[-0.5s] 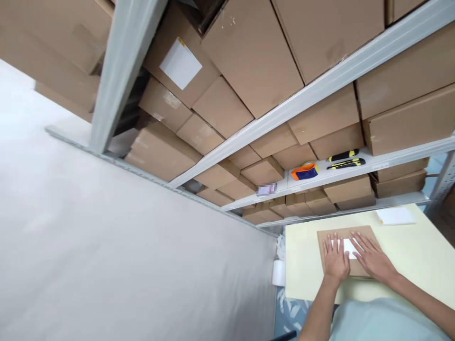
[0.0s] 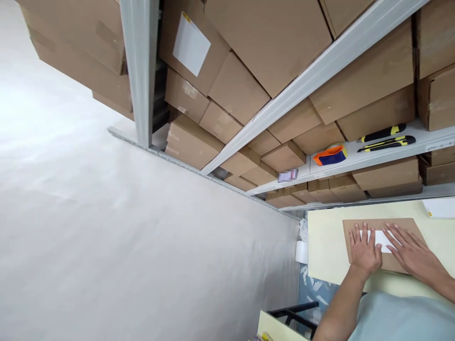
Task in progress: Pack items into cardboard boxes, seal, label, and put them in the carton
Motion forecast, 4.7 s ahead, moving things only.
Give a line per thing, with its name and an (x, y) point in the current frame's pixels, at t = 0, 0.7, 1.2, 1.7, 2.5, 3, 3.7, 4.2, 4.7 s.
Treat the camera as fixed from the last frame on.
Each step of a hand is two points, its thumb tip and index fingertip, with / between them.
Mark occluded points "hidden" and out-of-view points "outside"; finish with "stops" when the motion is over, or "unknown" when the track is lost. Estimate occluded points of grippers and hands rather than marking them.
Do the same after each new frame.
cardboard box with white label: (382, 244) (382, 244) (382, 244) (385, 239) outside hidden outside outside outside
left hand: (380, 251)/(373, 227) (369, 242)/(364, 226) (357, 242)/(349, 229) unknown
right hand: (391, 249)/(382, 228) (391, 239)/(386, 223) (417, 244)/(419, 228) (437, 268)/(436, 255) unknown

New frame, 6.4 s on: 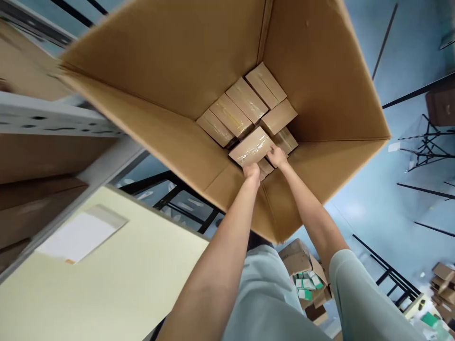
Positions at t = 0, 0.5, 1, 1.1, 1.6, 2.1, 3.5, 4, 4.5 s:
cardboard box with white label: (252, 149) (246, 149) (253, 135) (269, 131) (299, 142) (306, 133) (306, 127) (305, 132) (286, 133)
right hand: (266, 151)/(269, 146) (260, 141)/(262, 136) (276, 141)/(281, 143) (287, 150)/(290, 152) (295, 161)/(303, 166) (303, 148)/(312, 153) (306, 144)/(314, 144) (307, 156)/(322, 156) (292, 133)/(298, 127)

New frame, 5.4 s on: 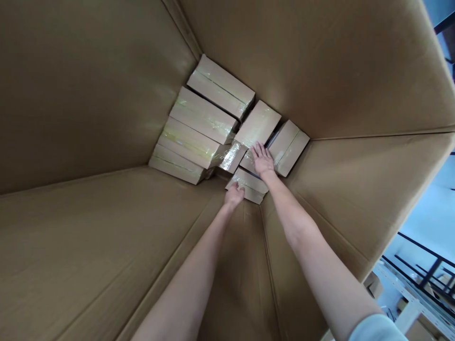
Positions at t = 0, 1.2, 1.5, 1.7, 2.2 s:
small taped cardboard box: (258, 125) (241, 136) (235, 140) (225, 145) (130, 168)
right hand: (255, 162)/(253, 147) (248, 163)/(248, 149) (248, 135)/(258, 129) (256, 137)/(265, 138) (196, 185)/(195, 185)

